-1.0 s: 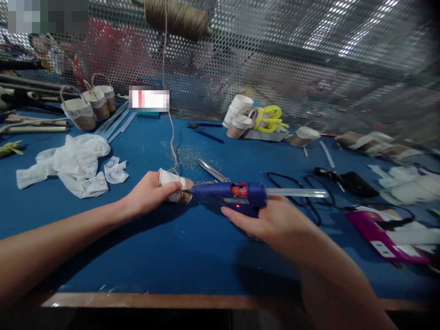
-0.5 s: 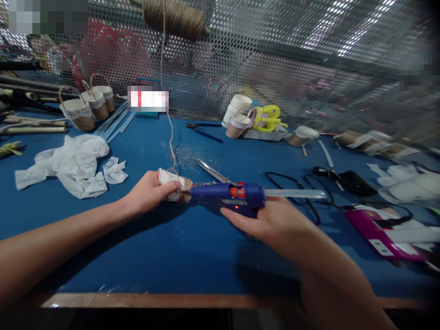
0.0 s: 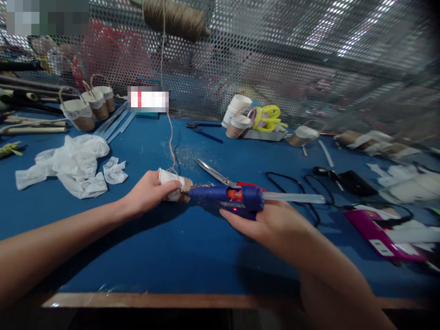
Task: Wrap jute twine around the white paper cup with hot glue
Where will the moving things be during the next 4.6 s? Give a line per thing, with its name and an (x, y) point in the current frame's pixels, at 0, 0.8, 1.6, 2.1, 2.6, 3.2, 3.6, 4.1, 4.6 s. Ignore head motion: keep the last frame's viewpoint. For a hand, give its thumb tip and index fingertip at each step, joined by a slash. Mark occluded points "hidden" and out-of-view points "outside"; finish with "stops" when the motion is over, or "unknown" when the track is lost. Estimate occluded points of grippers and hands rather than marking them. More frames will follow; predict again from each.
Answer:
white paper cup partly wrapped in twine: (175, 186) (176, 188) (179, 192) (178, 188) (177, 188) (175, 188) (177, 191) (179, 197) (181, 204)
blue hot glue gun: (230, 199) (239, 189) (237, 187) (243, 189) (246, 189) (249, 154) (243, 156) (247, 160) (247, 160)
jute twine strand: (172, 138) (172, 138) (172, 138) (172, 138) (172, 138) (172, 138) (172, 138) (180, 133) (187, 134)
left hand: (180, 185)/(183, 189) (183, 192)/(186, 196) (181, 202)/(182, 205) (181, 198)/(180, 202) unknown
right hand: (232, 205)/(224, 212) (227, 199)/(222, 200) (228, 199)/(235, 211) (230, 203)/(241, 214) (230, 203)/(245, 217) (240, 156)/(247, 164) (237, 156)/(242, 164) (185, 176)/(187, 181) (197, 173)/(198, 179)

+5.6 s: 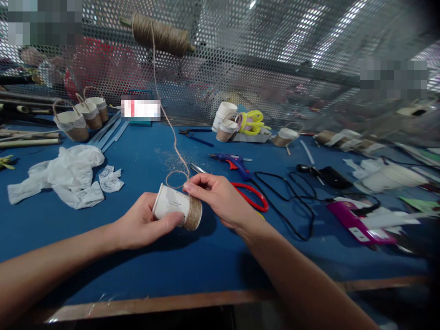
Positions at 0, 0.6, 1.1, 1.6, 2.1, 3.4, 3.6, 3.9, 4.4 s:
white paper cup partly wrapped in twine: (178, 207) (177, 207) (176, 205) (174, 200) (173, 190) (174, 202) (175, 201) (175, 201) (171, 194)
left hand: (181, 215)/(172, 224) (180, 214)/(172, 222) (183, 220)/(176, 214) (180, 218)/(183, 212) (178, 199)/(180, 197) (180, 204)/(177, 204) (180, 205)/(178, 206) (180, 211)/(176, 213) (178, 201)/(181, 203)
right hand: (184, 186)/(187, 190) (182, 186)/(188, 190) (181, 184)/(186, 189) (184, 176)/(183, 185) (187, 201)/(182, 180) (185, 186)/(188, 189) (183, 187)/(185, 189) (183, 191)/(187, 190) (183, 193)/(179, 184)

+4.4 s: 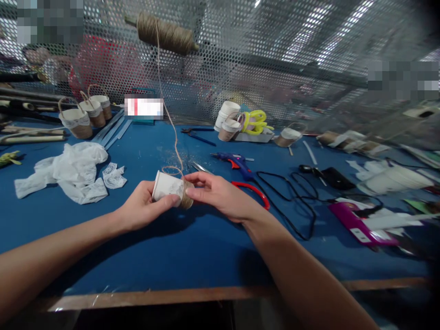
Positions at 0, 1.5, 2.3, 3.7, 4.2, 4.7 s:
white paper cup partly wrapped in twine: (173, 191) (176, 209) (170, 194) (172, 186) stops
blue hot glue gun: (236, 162) (236, 162) (234, 161) (221, 189) (222, 191) (222, 193)
jute twine strand: (176, 142) (162, 138) (167, 142) stops
left hand: (181, 198)/(184, 200) (188, 200)/(183, 209) (179, 186)/(176, 193) (177, 176)/(178, 185) stops
right hand: (185, 190)/(181, 181) (161, 151)/(160, 155) (235, 167)/(237, 168) (210, 201)/(224, 214) unknown

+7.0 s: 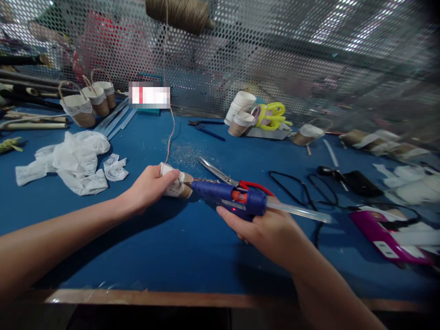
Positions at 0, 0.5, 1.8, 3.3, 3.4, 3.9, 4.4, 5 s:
blue hot glue gun: (232, 198) (232, 201) (231, 193) (241, 190) (243, 190) (242, 193) (236, 200) (265, 154)
left hand: (182, 175)/(185, 182) (181, 174)/(184, 181) (180, 176)/(181, 187) (182, 186)/(180, 194) (182, 188)/(180, 194) (182, 175)/(185, 184) (182, 169)/(188, 178) (177, 165)/(178, 176)
right hand: (237, 208)/(219, 209) (241, 211)/(218, 212) (229, 204)/(220, 213) (224, 203)/(242, 219) (224, 202)/(242, 221) (224, 207)/(240, 226) (229, 217)/(224, 221) (255, 162)/(252, 168)

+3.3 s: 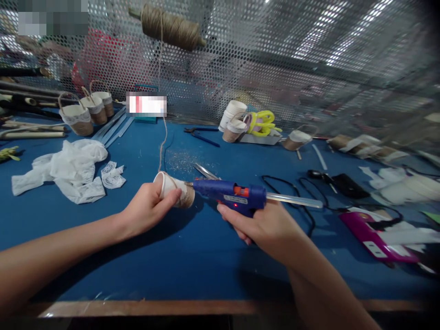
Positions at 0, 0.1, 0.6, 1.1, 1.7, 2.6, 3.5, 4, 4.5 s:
white paper cup partly wrapped in twine: (175, 191) (175, 190) (174, 186) (173, 183) (170, 186) (186, 217) (182, 216) stops
blue hot glue gun: (233, 195) (234, 195) (233, 198) (229, 205) (252, 161) (234, 163) stops
jute twine strand: (165, 138) (165, 138) (165, 138) (165, 138) (165, 138) (169, 140) (178, 144) (186, 133) (183, 139)
left hand: (178, 192)/(177, 200) (178, 194)/(177, 199) (178, 182)/(181, 190) (177, 176)/(184, 184) (173, 172)/(174, 183) (188, 241)/(192, 236) (189, 232)/(190, 215) (188, 223)/(190, 211) (189, 229)/(189, 218)
right hand: (218, 207)/(235, 223) (218, 207)/(236, 224) (219, 211)/(234, 230) (223, 221)/(219, 226) (246, 168)/(244, 173) (177, 186)/(168, 203) (204, 187)/(200, 181) (201, 177)/(202, 175) (196, 179)/(198, 179)

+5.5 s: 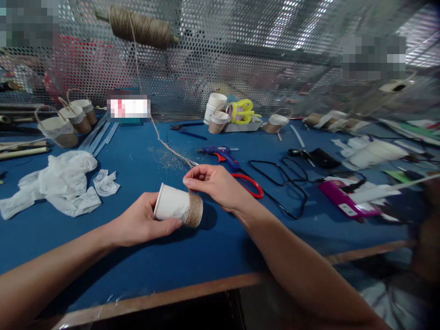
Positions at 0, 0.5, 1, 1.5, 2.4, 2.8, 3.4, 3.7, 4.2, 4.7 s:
white paper cup partly wrapped in twine: (179, 206) (176, 203) (163, 189) (166, 186) (171, 196) (170, 200) (167, 194) (167, 192) (164, 184) (165, 184)
blue hot glue gun: (221, 154) (221, 154) (221, 154) (221, 154) (221, 154) (221, 154) (221, 155) (221, 142) (218, 174) (214, 180)
jute twine strand: (163, 143) (162, 144) (149, 146) stops
left hand: (185, 225)/(183, 217) (182, 213)/(182, 199) (169, 185)/(173, 181) (173, 193)/(173, 181) (179, 203)/(178, 195) (177, 193)/(173, 202) (172, 189)/(175, 194) (171, 189)/(174, 196) (171, 193)/(170, 196) (170, 189)/(170, 196)
right hand: (183, 183)/(185, 181) (179, 184)/(182, 183) (179, 184)/(184, 183) (181, 180)/(185, 182) (183, 176)/(176, 181) (180, 181)/(164, 191) (222, 157)/(224, 157) (224, 156)/(226, 146) (203, 189)/(205, 190) (203, 193)/(215, 200)

